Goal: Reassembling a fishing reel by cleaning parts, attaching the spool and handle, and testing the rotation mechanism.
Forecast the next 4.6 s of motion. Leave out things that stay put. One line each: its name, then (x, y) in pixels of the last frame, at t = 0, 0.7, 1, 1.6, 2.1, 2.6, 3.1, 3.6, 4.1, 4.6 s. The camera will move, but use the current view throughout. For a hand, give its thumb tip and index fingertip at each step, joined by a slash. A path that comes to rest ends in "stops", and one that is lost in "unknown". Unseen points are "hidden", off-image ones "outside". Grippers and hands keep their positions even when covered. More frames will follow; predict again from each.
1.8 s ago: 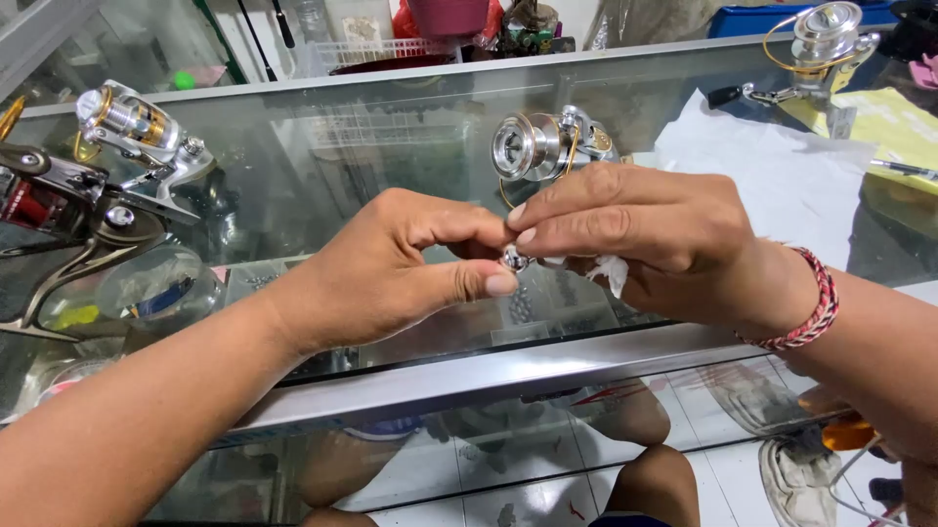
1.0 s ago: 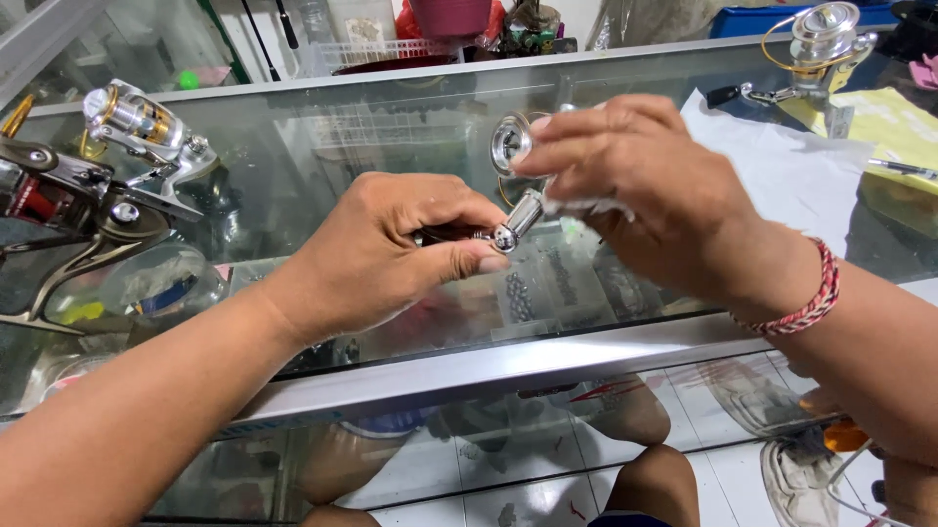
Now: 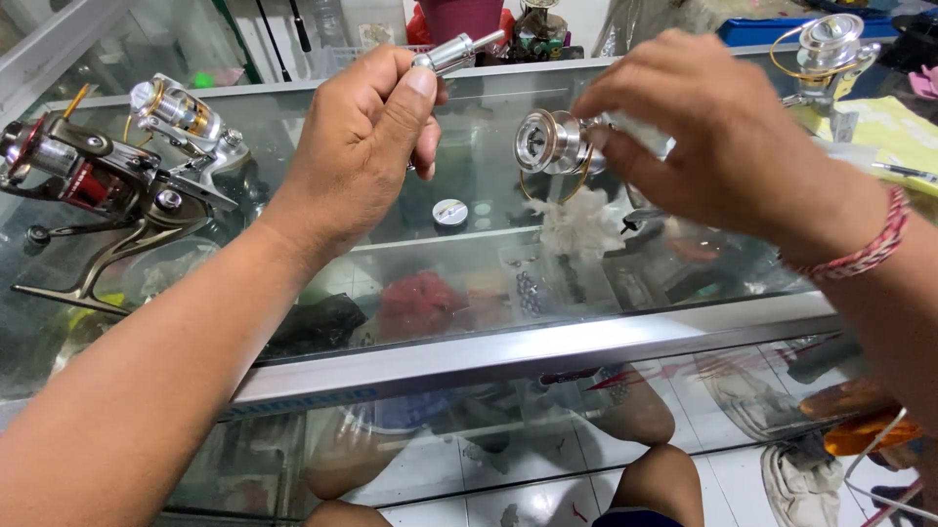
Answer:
silver reel handle with black knob: (432, 62) (438, 75) (451, 118) (476, 176) (465, 223) (465, 223) (465, 223) (482, 237) (492, 248) (492, 248)
crumpled white tissue: (579, 224) (579, 224) (579, 224) (579, 224) (579, 224) (581, 141) (462, 158) (484, 192) (458, 195) (466, 191)
silver reel body with gold bail: (594, 143) (594, 143) (600, 133) (666, 65) (677, 66) (697, 54) (693, 86) (634, 110) (618, 140) (590, 135)
silver reel spool: (548, 142) (548, 142) (550, 139) (610, 49) (620, 48) (641, 38) (626, 64) (574, 99) (558, 137) (527, 130)
round silver drag knob: (450, 214) (450, 214) (450, 214) (450, 214) (450, 214) (450, 214) (450, 214) (474, 223) (488, 231) (488, 231)
left hand: (429, 75)/(440, 112) (453, 94)/(442, 127) (457, 130)/(452, 148) (474, 170)/(452, 209) (579, 249)/(578, 185) (530, 137)/(566, 129) (426, 140)/(449, 151) (446, 191)/(471, 205) (421, 187)/(438, 208) (525, 155)/(517, 121)
right hand: (593, 136)/(586, 117) (610, 180)/(561, 99) (583, 185)/(550, 117) (594, 121)/(588, 66) (592, 114)/(598, 83) (616, 100)/(614, 70) (595, 144)/(581, 84) (568, 165)/(551, 90) (567, 192)/(539, 129) (566, 174)/(528, 81)

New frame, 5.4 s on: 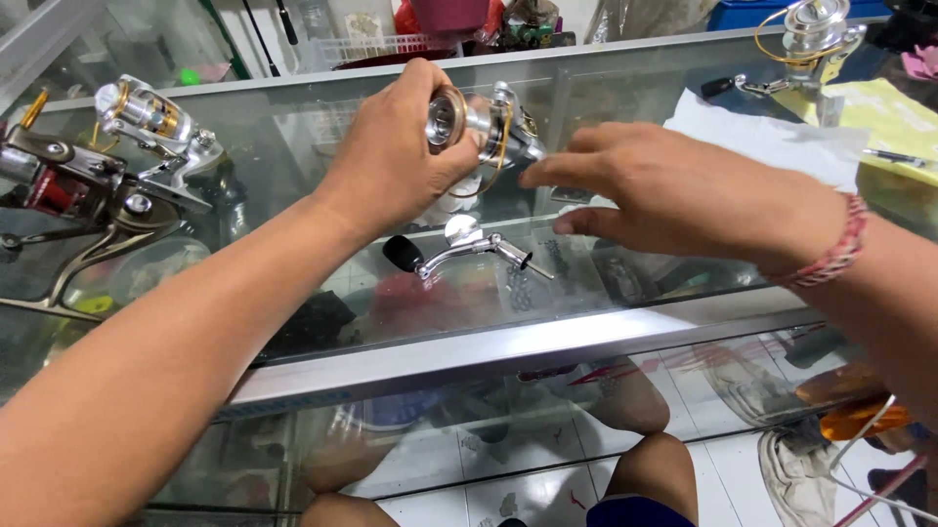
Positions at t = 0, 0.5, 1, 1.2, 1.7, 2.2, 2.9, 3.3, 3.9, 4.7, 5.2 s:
crumpled white tissue: (447, 205) (447, 205) (447, 205) (447, 205) (447, 205) (447, 205) (447, 205) (447, 205) (447, 205) (447, 205) (427, 169)
silver reel body with gold bail: (507, 132) (543, 143) (558, 89) (555, 81) (562, 77) (613, 49) (563, 95) (466, 115) (328, 83) (378, 170) (368, 167)
silver reel spool: (459, 120) (488, 149) (508, 250) (517, 246) (540, 253) (562, 230) (463, 233) (466, 249) (459, 240) (539, 176) (539, 176)
left hand: (468, 141)/(445, 117) (496, 156)/(480, 127) (514, 275)/(531, 223) (524, 270)/(539, 205) (553, 275)/(582, 218) (584, 244)/(600, 207) (492, 273)/(500, 172) (506, 198)/(474, 54) (350, 122)/(325, 52) (331, 85)/(402, 152) (324, 91)/(395, 139)
right hand: (561, 231)/(523, 179) (621, 216)/(594, 216) (648, 182)/(621, 182) (662, 190)/(630, 192) (690, 216)/(654, 212) (735, 185)/(702, 181) (678, 254)/(639, 245) (582, 248)/(556, 243) (457, 266)/(415, 207) (532, 187)/(499, 129) (468, 156)/(456, 182)

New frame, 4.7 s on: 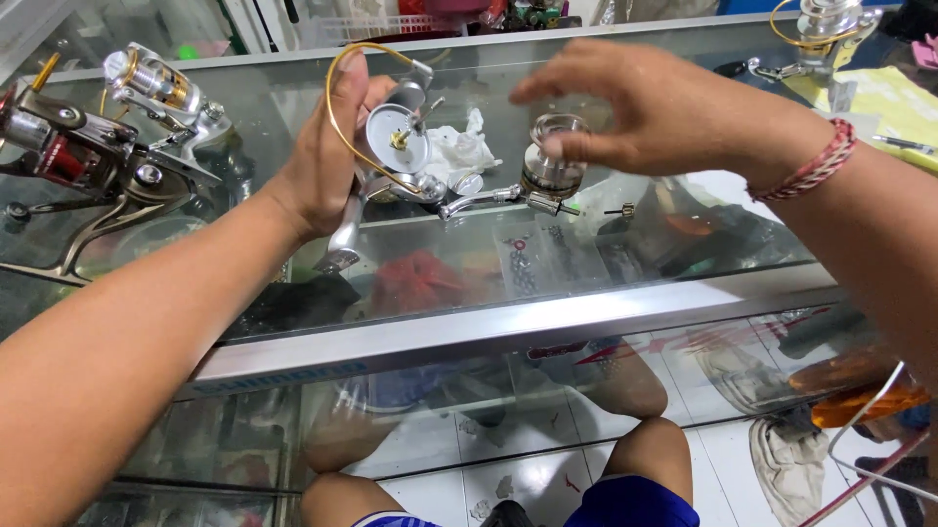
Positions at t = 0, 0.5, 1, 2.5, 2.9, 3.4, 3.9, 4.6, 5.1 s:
silver reel handle with black knob: (484, 198) (484, 198) (484, 198) (471, 194) (451, 180) (427, 134) (442, 143) (478, 173) (478, 173)
crumpled white tissue: (459, 151) (440, 142) hidden (707, 163) stops
silver reel body with gold bail: (393, 143) (381, 142) (388, 147) (399, 161) (391, 149) (342, 107) (397, 162) (407, 171) (429, 185)
left hand: (350, 53)/(416, 126) (340, 61)/(407, 114) (376, 136)/(394, 97) (378, 143)/(403, 101) (371, 115)/(397, 113) (280, 7)/(379, 77) (368, 121)/(384, 119) (384, 117)/(411, 128) (426, 108)/(419, 179)
right hand: (546, 163)/(514, 105) (480, 133)/(468, 159) unknown

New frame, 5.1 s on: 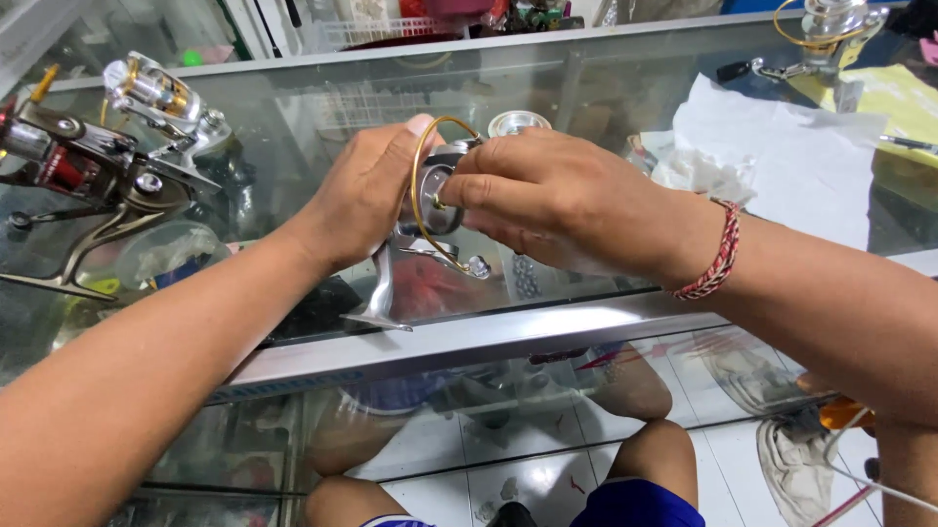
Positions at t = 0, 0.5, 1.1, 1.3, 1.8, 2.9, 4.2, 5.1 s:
crumpled white tissue: (703, 176) (703, 176) hidden hidden hidden (521, 186) hidden (637, 164)
silver reel body with gold bail: (428, 195) (425, 200) (431, 203) (431, 204) (431, 203) (449, 203) (463, 210) (419, 182)
small toothed metal washer: hidden (488, 194) (514, 214) (522, 220) (538, 233) hidden hidden (537, 235)
left hand: (425, 118)/(419, 189) (429, 118)/(400, 180) (440, 126)/(400, 184) (440, 127)/(403, 188) (432, 120)/(400, 185) (463, 116)/(425, 182) (473, 127)/(430, 194) (412, 101)/(380, 167)
right hand: (470, 216)/(449, 199) (510, 206)/(493, 198) (545, 243)/(551, 238) (536, 242)/(540, 239) (548, 222)/(531, 217) (548, 151)/(536, 160) (516, 218)/(511, 225) (646, 157)/(637, 158)

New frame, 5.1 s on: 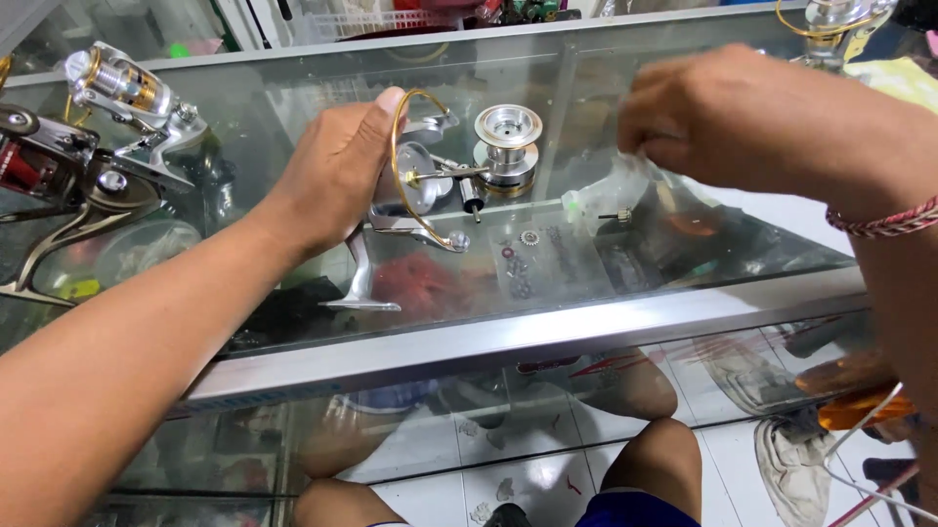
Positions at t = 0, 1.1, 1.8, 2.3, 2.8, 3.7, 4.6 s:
crumpled white tissue: (633, 161) (673, 158) stops
silver reel body with gold bail: (402, 180) (406, 187) (411, 189) (417, 196) (419, 198) (414, 193) (417, 190)
small toothed metal washer: (529, 236) (528, 237) (531, 239) (527, 163) (514, 179) (499, 173) hidden
left hand: (392, 94)/(361, 164) (404, 101)/(371, 169) (402, 101)/(379, 175) (410, 109)/(374, 178) (415, 110)/(383, 180) (406, 100)/(371, 172) (408, 101)/(385, 181)
right hand: (643, 154)/(633, 154) (544, 233)/(545, 240) (542, 243)/(545, 250) (532, 174)/(523, 156) (520, 188)/(511, 165) (514, 182)/(500, 169) (506, 176)/(513, 157)

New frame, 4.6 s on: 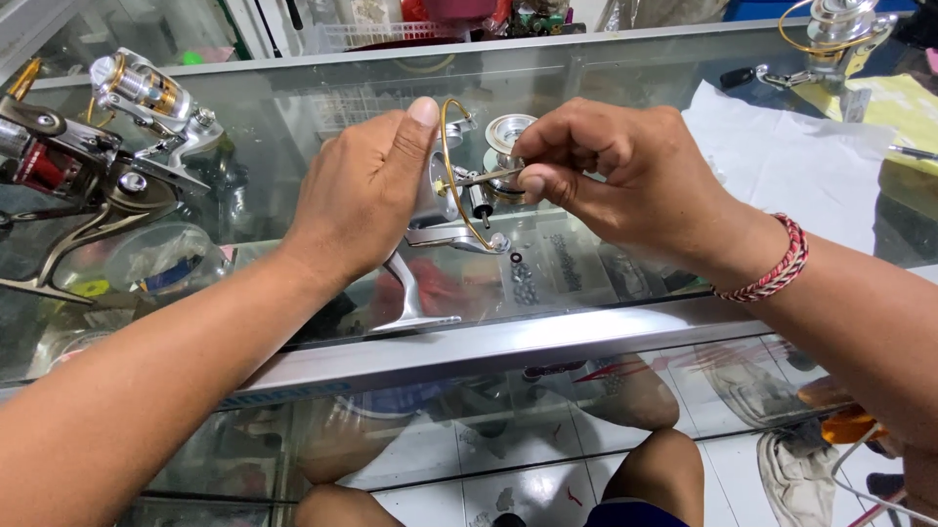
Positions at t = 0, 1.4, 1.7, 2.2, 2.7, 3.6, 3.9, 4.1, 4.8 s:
silver reel body with gold bail: (429, 193) (421, 199) (420, 198) (431, 200) (427, 202) (427, 193) (426, 163) (434, 158) (454, 178)
silver reel spool: (509, 149) (509, 149) (509, 149) (509, 149) (509, 149) (509, 149) (523, 149) (537, 144) (550, 125)
small dark ring washer: (516, 258) (514, 258) (518, 233) (526, 183) hidden hidden hidden hidden hidden
left hand: (423, 107)/(398, 185) (416, 108)/(374, 176) (419, 107)/(378, 176) (428, 112)/(387, 182) (427, 109)/(387, 183) (416, 100)/(383, 178) (453, 131)/(434, 150) (484, 198)/(451, 132) (508, 208)/(470, 160)
right hand: (517, 181)/(523, 163) (524, 267)/(499, 258) (524, 264)/(524, 264) (528, 191)/(523, 177) (527, 185)/(516, 171) (545, 146)/(525, 123) (510, 173)/(491, 137) (529, 143)/(499, 93) (568, 84)/(521, 73)

